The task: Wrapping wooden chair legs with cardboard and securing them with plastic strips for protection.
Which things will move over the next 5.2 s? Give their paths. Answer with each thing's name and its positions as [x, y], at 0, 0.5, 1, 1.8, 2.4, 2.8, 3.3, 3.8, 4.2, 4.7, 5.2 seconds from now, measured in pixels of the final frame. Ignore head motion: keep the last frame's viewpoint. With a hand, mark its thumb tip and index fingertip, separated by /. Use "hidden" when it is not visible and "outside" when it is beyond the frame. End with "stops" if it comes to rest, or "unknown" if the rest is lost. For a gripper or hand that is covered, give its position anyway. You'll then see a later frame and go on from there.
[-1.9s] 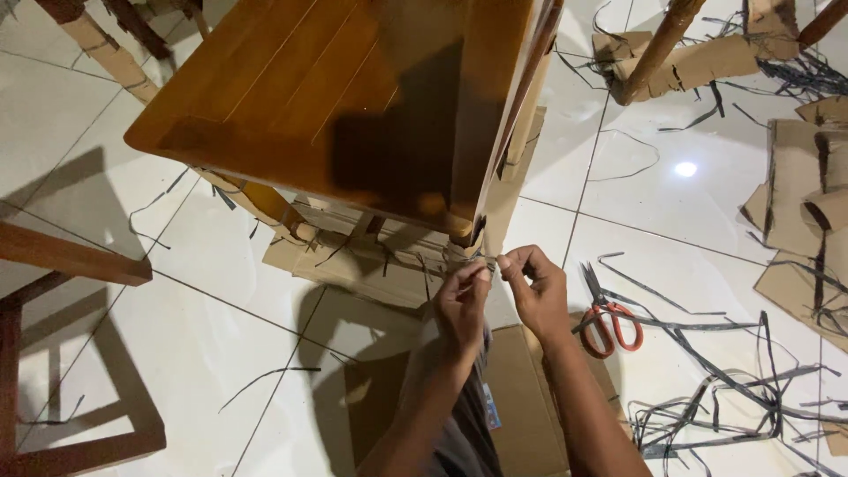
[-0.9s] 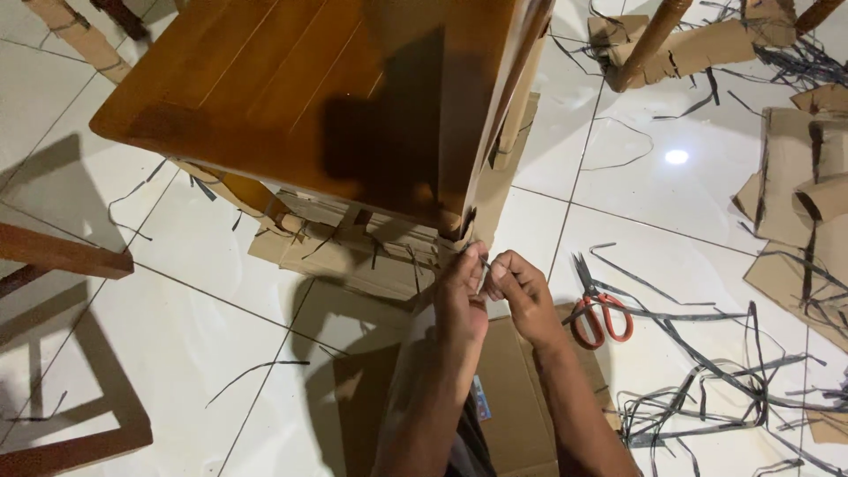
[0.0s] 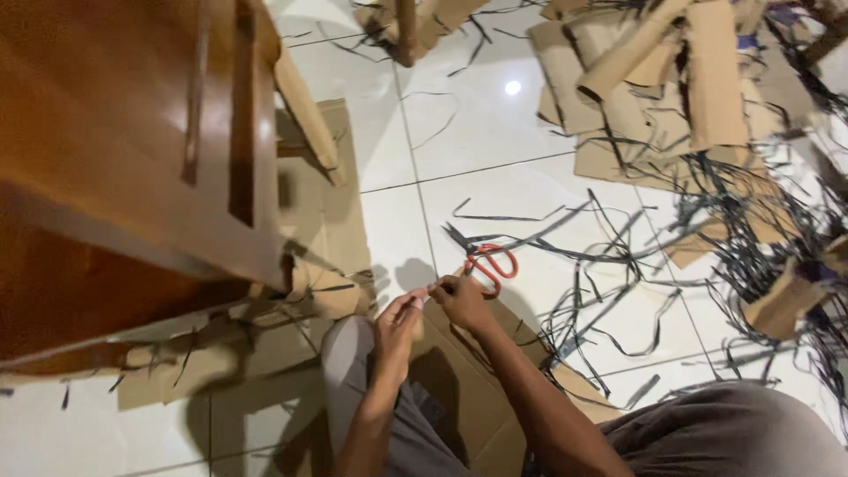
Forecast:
black plastic strip with hooked end: [501, 217] [501, 217] [504, 213] [412, 313] [410, 310] [410, 307] [414, 306] [418, 289] [398, 277] [363, 276] [344, 292]
left hand: [419, 300]/[419, 292] [450, 309]/[446, 304] [450, 313]/[449, 309] [399, 303]/[399, 308] [407, 302]/[405, 305] [408, 299]/[409, 302] [404, 301]/[404, 300] [343, 315]/[294, 315] [336, 286]/[315, 287] [334, 283]/[327, 282] [348, 282]/[310, 262]
right hand: [431, 286]/[433, 291] [516, 242]/[520, 230] [507, 236]/[508, 224] [424, 320]/[419, 316] [413, 325]/[415, 319] [412, 321]/[417, 322] [416, 314]/[417, 318] [417, 290]/[424, 299] [399, 274]/[404, 287] [372, 280]/[363, 278] [338, 295]/[330, 283]

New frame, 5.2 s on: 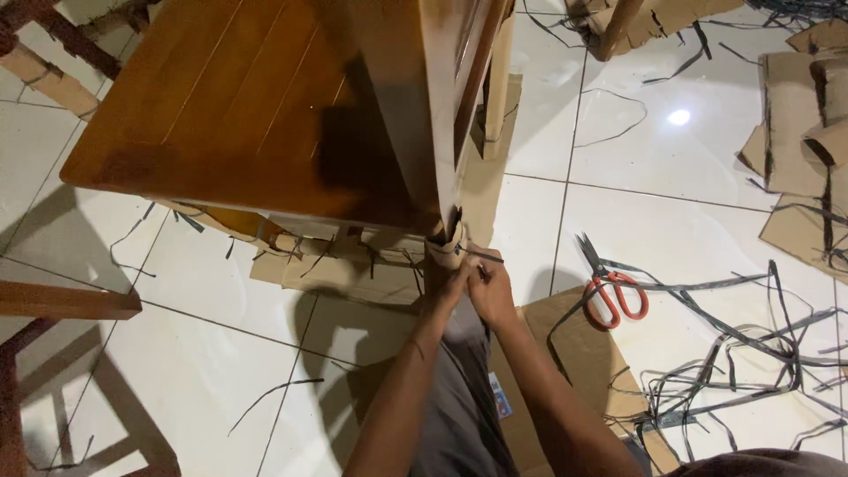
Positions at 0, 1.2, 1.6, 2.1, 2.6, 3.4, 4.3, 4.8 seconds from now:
black plastic strip with hooked end: [470, 262] [438, 272] [443, 279] [443, 287] [445, 297] [444, 292] [452, 297] [449, 283]
left hand: [483, 254]/[452, 222] [424, 261]/[423, 259] [437, 281]/[433, 274] [438, 277]/[442, 281] [442, 285]/[443, 283] [442, 295]/[440, 288] [441, 287]/[440, 290] [444, 286]/[446, 288]
right hand: [468, 263]/[463, 248] [425, 274]/[444, 265] [444, 283]/[461, 250] [450, 299]/[445, 299] [449, 315]/[443, 313] [442, 285]/[441, 289] [465, 313]/[460, 315] [457, 289]/[457, 287]

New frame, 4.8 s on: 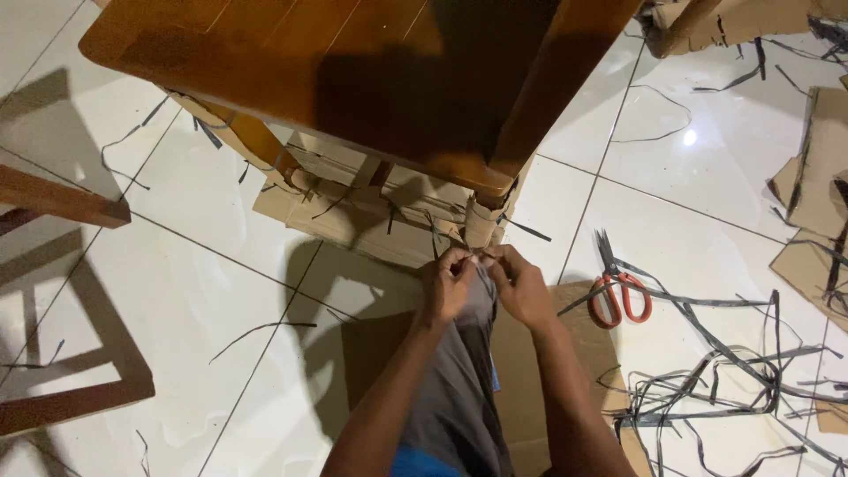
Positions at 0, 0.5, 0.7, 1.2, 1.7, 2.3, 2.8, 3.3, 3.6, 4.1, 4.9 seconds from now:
left hand: [471, 259]/[471, 261] [466, 260]/[467, 263] [470, 263]/[471, 264] [467, 253]/[469, 265] [458, 242]/[470, 259] [469, 261]/[471, 258] [451, 260]/[454, 260] [464, 269]/[474, 256] [469, 264]/[479, 254] [476, 266]/[479, 271] [471, 262]/[479, 271]
right hand: [489, 265]/[488, 262] [480, 265]/[481, 270] [485, 265]/[480, 271] [488, 262]/[483, 262] [486, 254]/[484, 263] [485, 261]/[483, 266] [504, 255]/[501, 249] [519, 240]/[515, 235] [511, 236]/[504, 233] [502, 219]/[503, 217] [500, 221]/[504, 222]

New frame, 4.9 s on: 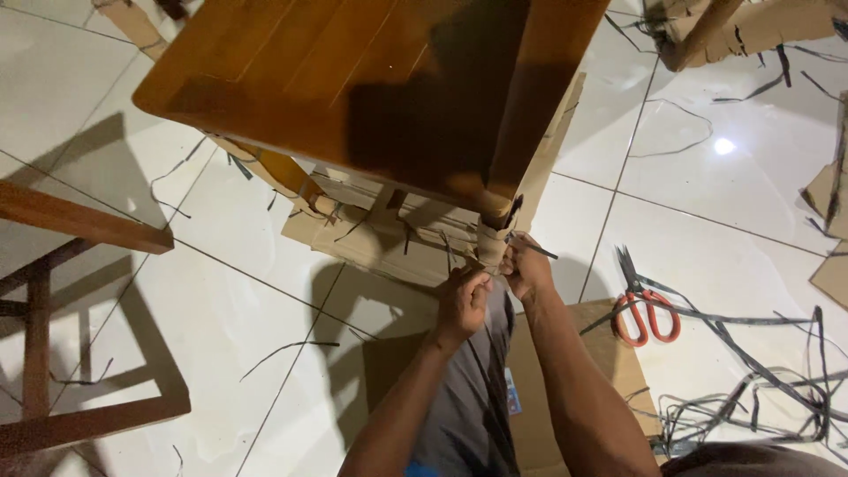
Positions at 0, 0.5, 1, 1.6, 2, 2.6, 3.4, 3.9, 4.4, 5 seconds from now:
left hand: [478, 280]/[486, 289] [476, 286]/[485, 280] [481, 278]/[485, 274] [488, 280]/[488, 279] [486, 280]/[487, 279] [495, 283]/[496, 283] [494, 285]/[491, 277] [492, 288]/[489, 276] [481, 283]/[484, 275] [484, 281]/[485, 277]
right hand: [510, 239]/[513, 240] [509, 247]/[506, 246] [506, 265]/[510, 271] [502, 279]/[501, 276] [499, 284]/[499, 279] [495, 282]/[500, 269] [505, 277]/[496, 279] [502, 285]/[492, 285] [499, 285]/[498, 274] [494, 280]/[490, 278]

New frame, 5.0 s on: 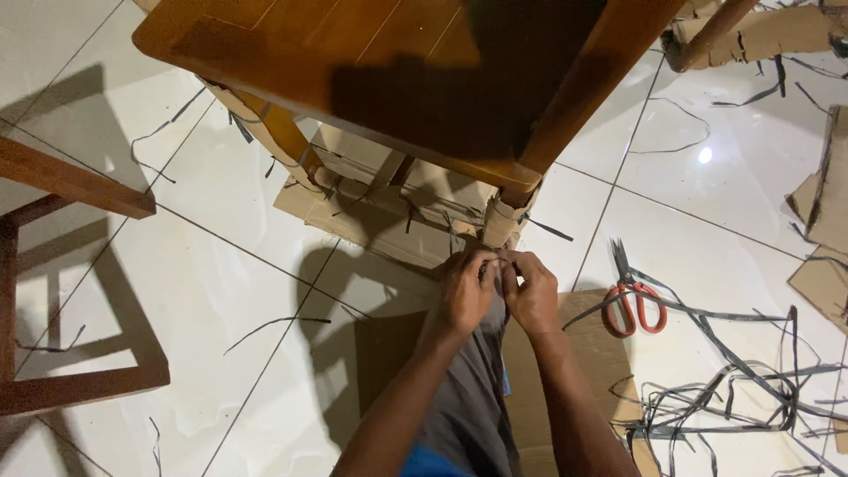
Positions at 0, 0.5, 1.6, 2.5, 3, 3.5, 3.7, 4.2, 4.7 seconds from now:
right hand: [505, 259]/[501, 258] [508, 255]/[508, 254] [514, 255]/[508, 253] [512, 255]/[510, 254] [511, 254]/[505, 255] [511, 255]/[506, 251] [517, 251]/[522, 240] [525, 245]/[528, 241] [523, 235]/[525, 241]

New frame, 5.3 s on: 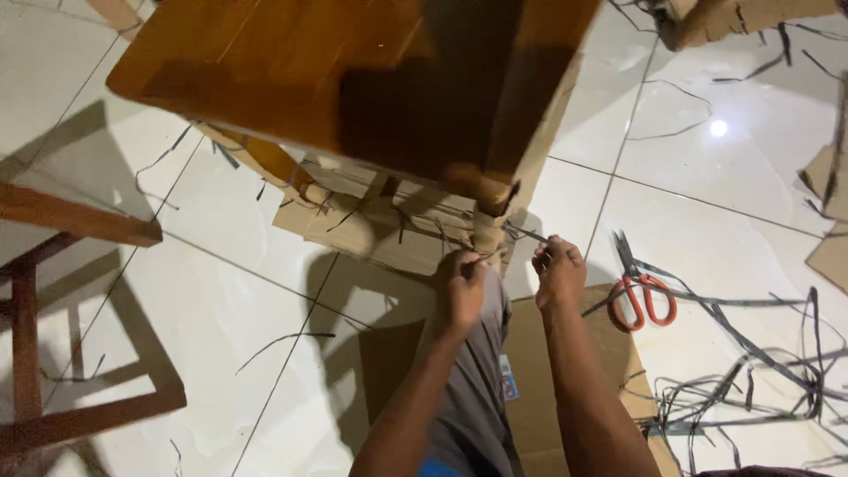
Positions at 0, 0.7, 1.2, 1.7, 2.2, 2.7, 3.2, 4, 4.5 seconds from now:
black plastic strip with hooked end: [504, 242] [522, 240] stops
curved black plastic strip: hidden outside outside outside outside [789, 474] [675, 339] [615, 306] [614, 319]
left hand: [476, 263]/[475, 263] [522, 253]/[488, 273] [548, 259]/[502, 270] [554, 306]/[520, 271] [621, 364]/[614, 354] [628, 369]/[628, 363] [659, 344]/[656, 331] [601, 312]/[606, 301] [604, 315]/[601, 300]
right hand: [550, 241]/[551, 243] [522, 292]/[516, 288] [557, 304]/[549, 300] [731, 399]/[733, 396] [738, 414]/[755, 412] [767, 472]/[783, 471] [675, 341]/[682, 337] [617, 321]/[613, 320] [618, 321]/[616, 323]

